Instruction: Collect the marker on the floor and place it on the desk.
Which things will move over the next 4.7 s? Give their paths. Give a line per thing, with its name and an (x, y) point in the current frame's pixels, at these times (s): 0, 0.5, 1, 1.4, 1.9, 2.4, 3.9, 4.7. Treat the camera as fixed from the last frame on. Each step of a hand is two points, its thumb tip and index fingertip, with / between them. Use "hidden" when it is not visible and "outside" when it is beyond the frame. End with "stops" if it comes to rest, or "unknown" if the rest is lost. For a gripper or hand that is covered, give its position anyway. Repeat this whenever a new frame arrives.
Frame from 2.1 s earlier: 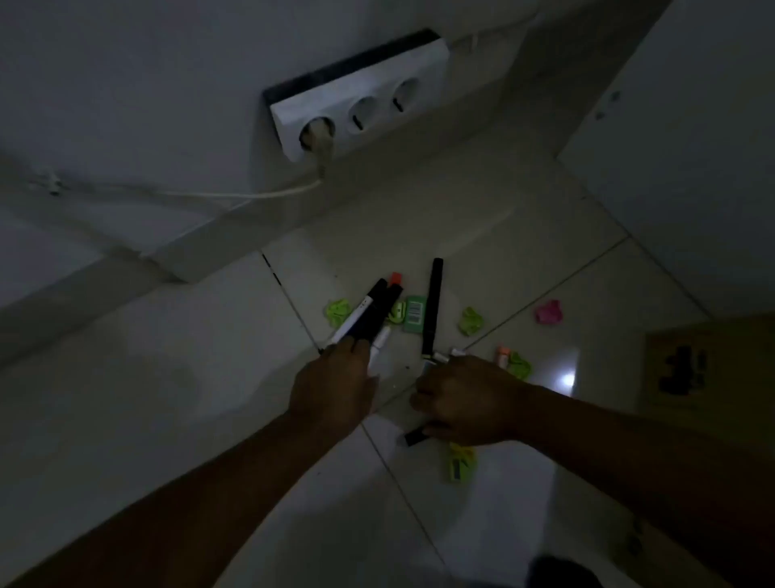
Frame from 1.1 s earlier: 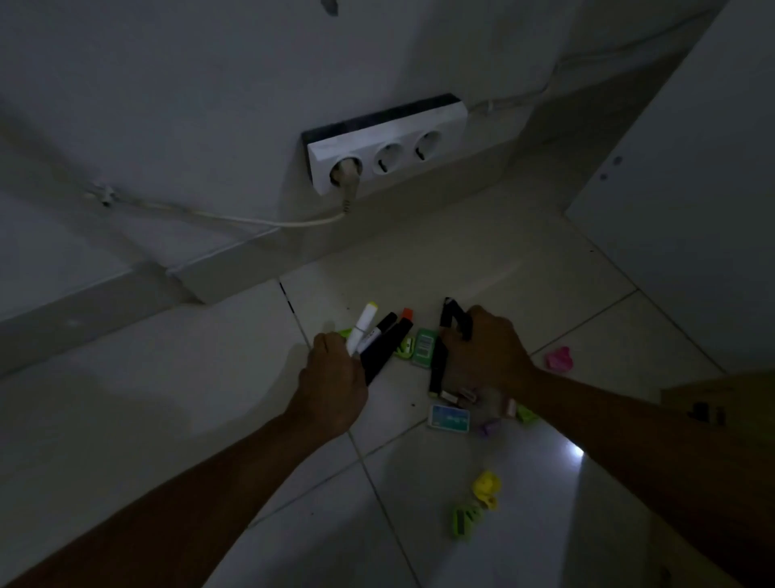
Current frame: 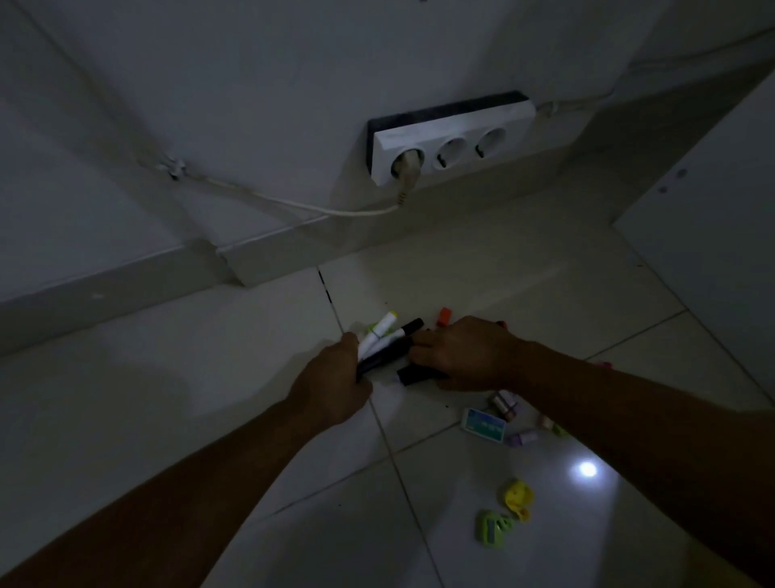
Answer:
bunch of white and black markers: (380, 347) (398, 336) (620, 268) hidden hidden hidden hidden hidden
bunch of black markers: (421, 372) (526, 319) hidden hidden hidden hidden hidden hidden
left hand: (366, 376)/(355, 354) (393, 358)/(395, 324) (621, 338)/(565, 390) unknown
right hand: (433, 370)/(415, 350) (484, 315)/(485, 312) outside unknown

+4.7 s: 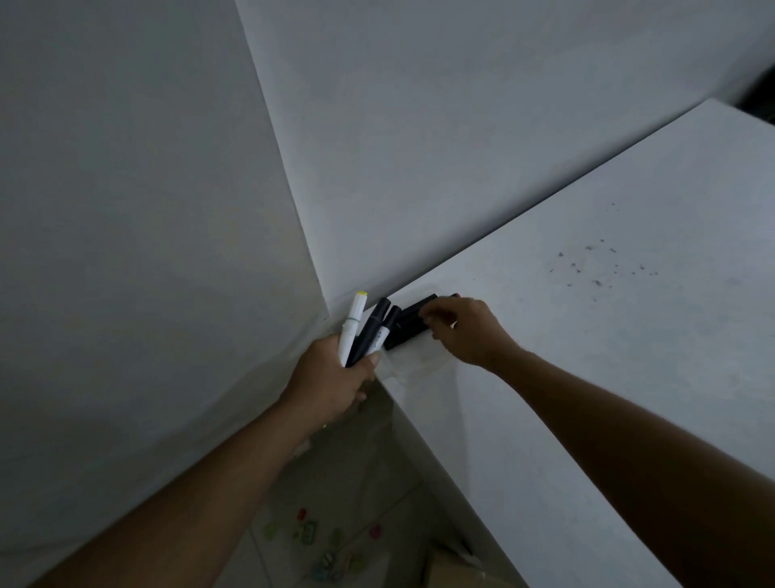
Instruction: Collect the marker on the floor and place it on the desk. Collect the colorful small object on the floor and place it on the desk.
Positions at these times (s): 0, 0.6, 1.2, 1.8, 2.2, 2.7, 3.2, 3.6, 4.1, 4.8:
bunch of white and black markers: (363, 337) (387, 307) (408, 308) (423, 307) (414, 312) (411, 313) (408, 314) (412, 312) (412, 312) hidden
left hand: (376, 352)/(370, 352) (394, 292)/(369, 301) (389, 311)/(382, 312) (421, 319)/(413, 318) (402, 335)/(393, 320) (397, 329)/(387, 316) (393, 332)/(384, 315) (366, 370)/(361, 358) (241, 527)/(245, 511) outside
right hand: (432, 316)/(421, 312) (443, 298)/(445, 300) (435, 305)/(449, 291) (442, 322)/(439, 306) (457, 307)/(442, 290) (439, 315)/(442, 302) (422, 320)/(437, 297) (397, 357)/(397, 344) (300, 507)/(310, 495) outside

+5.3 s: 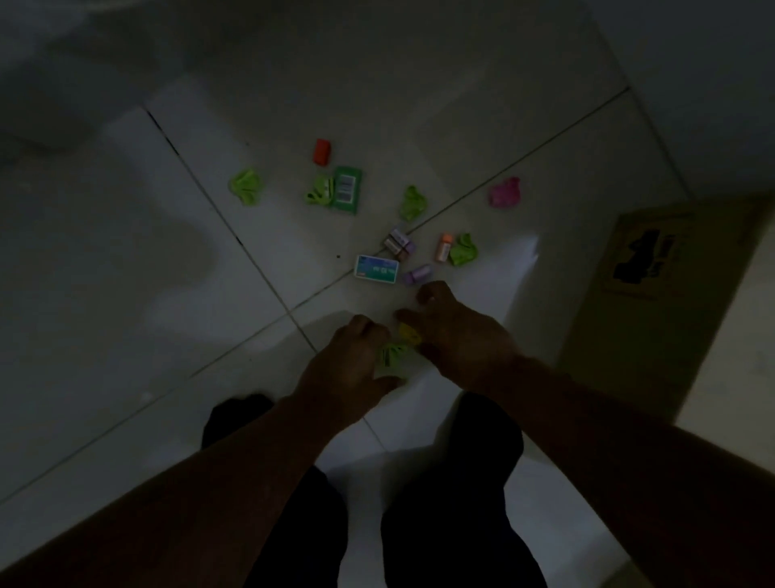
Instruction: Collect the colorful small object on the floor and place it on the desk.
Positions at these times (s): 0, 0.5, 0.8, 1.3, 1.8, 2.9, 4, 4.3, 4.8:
bunch of green sharpeners: (394, 354) (398, 335) (396, 247) (434, 209) (403, 194) (255, 188) (352, 145) (351, 153) hidden
bunch of yellow, green and pink sharpeners: (409, 332) (473, 245) (459, 247) (515, 180) (485, 176) (310, 197) (437, 202) (447, 178) outside
left hand: (403, 377)/(390, 336) (402, 339)/(401, 319) (407, 253)/(402, 234) (436, 212)/(434, 200) (410, 203)/(397, 176) (279, 200)/(257, 181) (356, 142)/(345, 133) (365, 156)/(348, 147) outside
right hand: (414, 342)/(395, 303) (464, 265)/(474, 231) (454, 261)/(456, 224) (502, 194)/(524, 159) (486, 198)/(483, 157) (323, 198)/(306, 177) (434, 209)/(428, 190) (440, 182)/(441, 166) outside

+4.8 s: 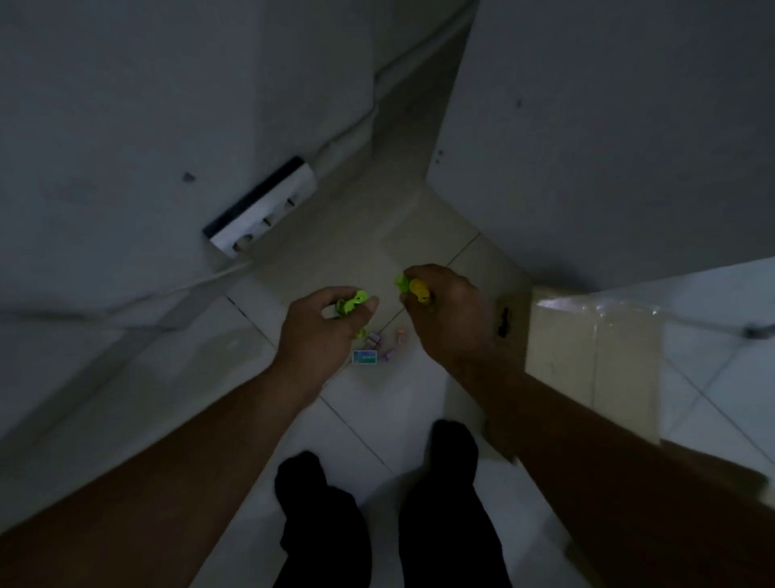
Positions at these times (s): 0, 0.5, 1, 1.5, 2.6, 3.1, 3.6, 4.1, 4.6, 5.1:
right hand: (410, 291)/(409, 277) outside unknown

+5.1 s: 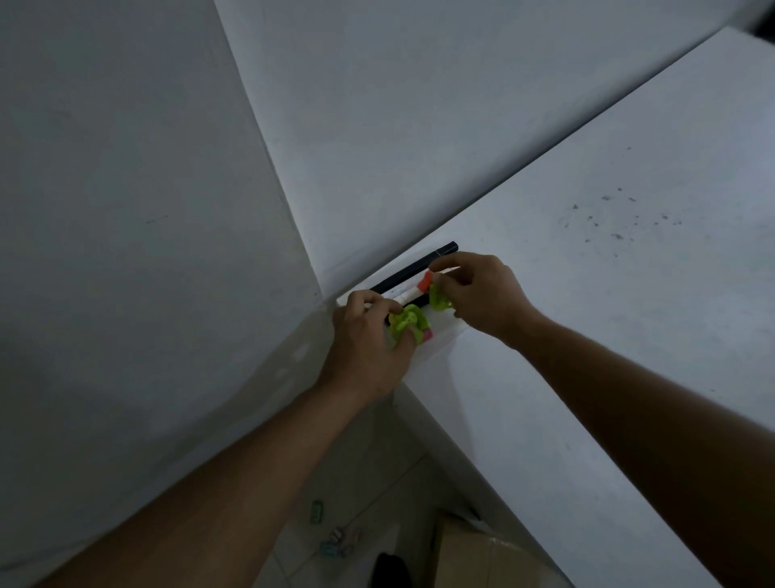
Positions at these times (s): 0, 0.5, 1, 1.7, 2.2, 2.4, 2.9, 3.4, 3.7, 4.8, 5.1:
left hand: (414, 327)/(401, 312) (407, 318)/(396, 305) (403, 317)/(395, 306) (392, 323)/(388, 301) (336, 374)/(330, 359) (265, 438)/(270, 411) (213, 578)/(223, 548) (292, 550)/(293, 534) (310, 551)/(310, 537) (323, 556)/(325, 538) (319, 554)/(320, 537)
right hand: (438, 271)/(428, 267) (447, 303)/(432, 293) (445, 300)/(430, 300) (449, 297)/(445, 297) (380, 354)/(376, 338) (330, 415)/(330, 389) (269, 551)/(288, 521) (328, 551)/(332, 538) (337, 556)/(342, 543) (353, 541)/(356, 516) (338, 542)/(334, 528)

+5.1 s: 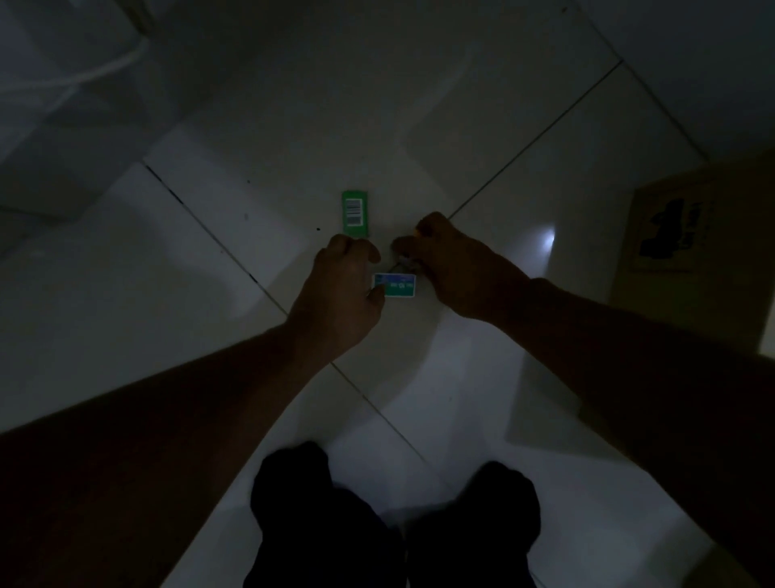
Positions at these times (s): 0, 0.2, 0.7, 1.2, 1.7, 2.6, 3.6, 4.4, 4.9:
small blue-green box: (395, 285) (395, 285) (396, 286) (358, 196) (380, 195) (460, 118) hidden hidden hidden
small green box with barcode: (355, 213) (355, 213) (355, 213) hidden hidden (488, 171) hidden hidden hidden
bunch of small batteries: (408, 259) (408, 257) (420, 272) (428, 267) (468, 242) (701, 116) hidden hidden hidden
left hand: (379, 287)/(373, 256) (373, 293)/(369, 262) (390, 295)/(383, 268) (358, 208)/(344, 209) (374, 213)/(356, 193) (525, 122)/(487, 143) unknown
right hand: (418, 264)/(400, 241) (402, 261)/(404, 242) (422, 273)/(412, 249) (431, 274)/(427, 252) (465, 245)/(461, 238) (663, 114)/(616, 135) unknown

